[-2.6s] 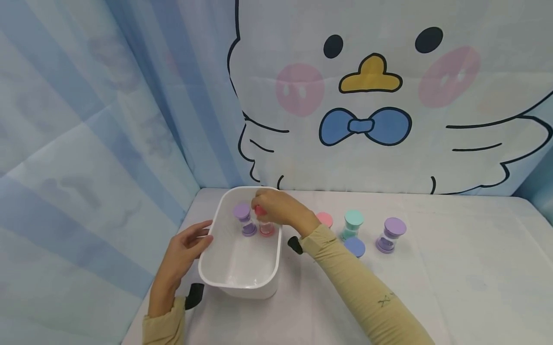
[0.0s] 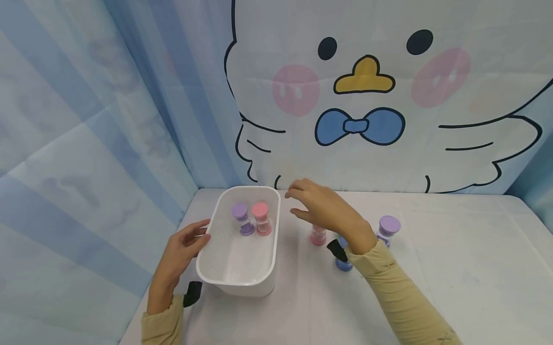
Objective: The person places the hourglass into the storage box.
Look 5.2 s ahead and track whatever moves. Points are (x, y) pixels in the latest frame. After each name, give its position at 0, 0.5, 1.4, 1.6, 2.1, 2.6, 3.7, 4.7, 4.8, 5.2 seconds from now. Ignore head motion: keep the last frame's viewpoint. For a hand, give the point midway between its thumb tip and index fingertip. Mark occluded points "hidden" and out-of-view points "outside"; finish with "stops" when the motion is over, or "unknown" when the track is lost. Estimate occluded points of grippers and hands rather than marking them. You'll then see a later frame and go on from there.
pink hourglass: (319, 230) (319, 230) (319, 230) (319, 230) (319, 230) (319, 229) (318, 229) (313, 216) (312, 215) (308, 212)
right hand: (290, 206) (299, 208) (312, 216) (314, 218) (313, 221) (314, 225) (313, 222) (308, 212) (308, 211) (305, 207)

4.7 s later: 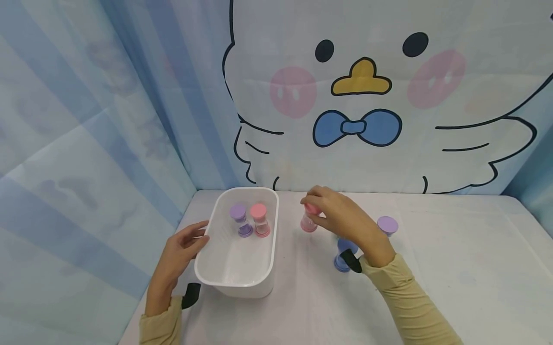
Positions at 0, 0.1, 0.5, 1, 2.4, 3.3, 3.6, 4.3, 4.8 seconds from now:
pink hourglass: (311, 217) (310, 216) (306, 212) (303, 209) (289, 203) (277, 205) (274, 206) (267, 212) (263, 219)
right hand: (307, 213) (306, 212) (303, 208) (300, 204) (285, 198) (273, 200) (270, 200) (263, 208) (259, 215)

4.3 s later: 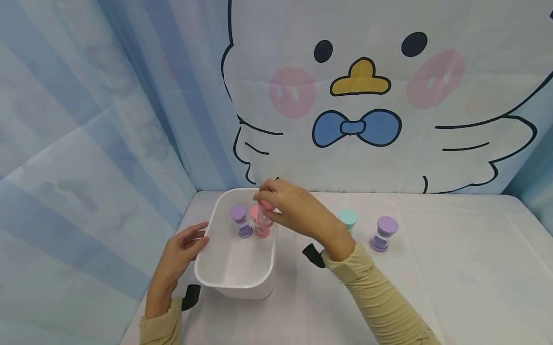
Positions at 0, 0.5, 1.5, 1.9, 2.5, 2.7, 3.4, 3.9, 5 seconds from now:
pink hourglass: (266, 213) (263, 220) (262, 231) (261, 234) (261, 236) stops
right hand: (262, 209) (259, 216) (257, 227) (257, 229) (255, 231) (255, 232) (254, 237) (255, 235) (268, 229)

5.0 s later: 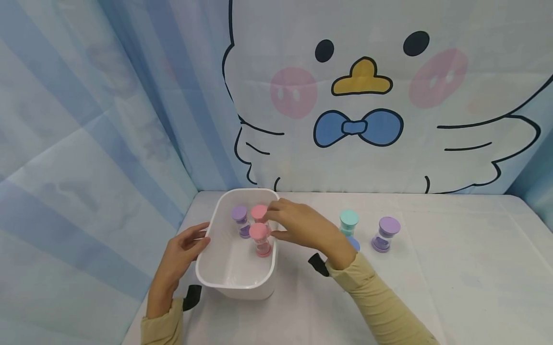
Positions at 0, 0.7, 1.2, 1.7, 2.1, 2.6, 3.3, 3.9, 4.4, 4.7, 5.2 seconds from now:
blue hourglass: (351, 248) (351, 248) (351, 248) (351, 248) (351, 248) (351, 248) (347, 256) (345, 253) (338, 243) (330, 238) (319, 233)
right hand: (269, 229) (291, 230) (303, 232) (318, 236) (326, 240) (335, 244) (340, 250) (339, 248) (332, 236) (325, 231) (315, 226)

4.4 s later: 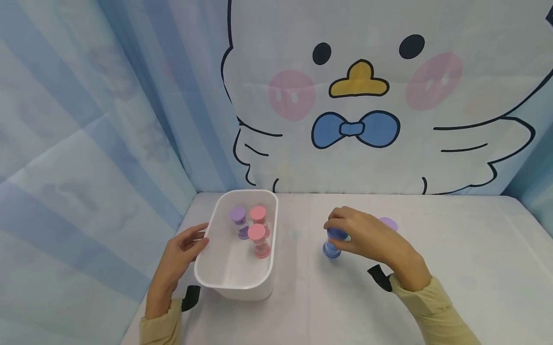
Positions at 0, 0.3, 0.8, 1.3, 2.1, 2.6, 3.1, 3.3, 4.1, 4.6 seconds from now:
blue hourglass: (334, 242) (327, 237) (317, 231) (309, 225) (296, 218) (288, 216) (280, 214) (276, 214) (259, 216) (252, 218)
right hand: (330, 236) (323, 231) (313, 227) (305, 223) (294, 216) (285, 214) (278, 213) (273, 212) (257, 213) (248, 215)

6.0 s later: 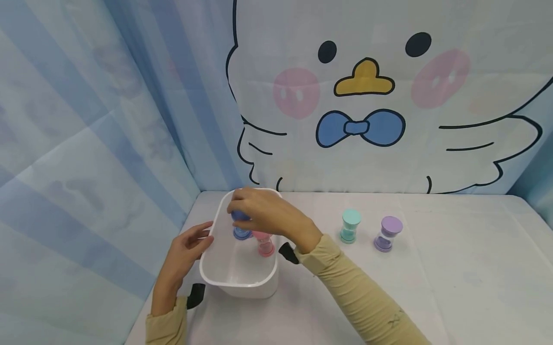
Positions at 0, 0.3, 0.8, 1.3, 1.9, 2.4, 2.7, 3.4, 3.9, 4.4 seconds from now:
blue hourglass: (242, 224) (240, 226) (238, 228) (237, 230) (236, 234) (237, 237) (238, 240) (241, 246) stops
right hand: (235, 220) (232, 222) (230, 225) (229, 226) (228, 230) (227, 234) (227, 236) (231, 242) (231, 241) (229, 237)

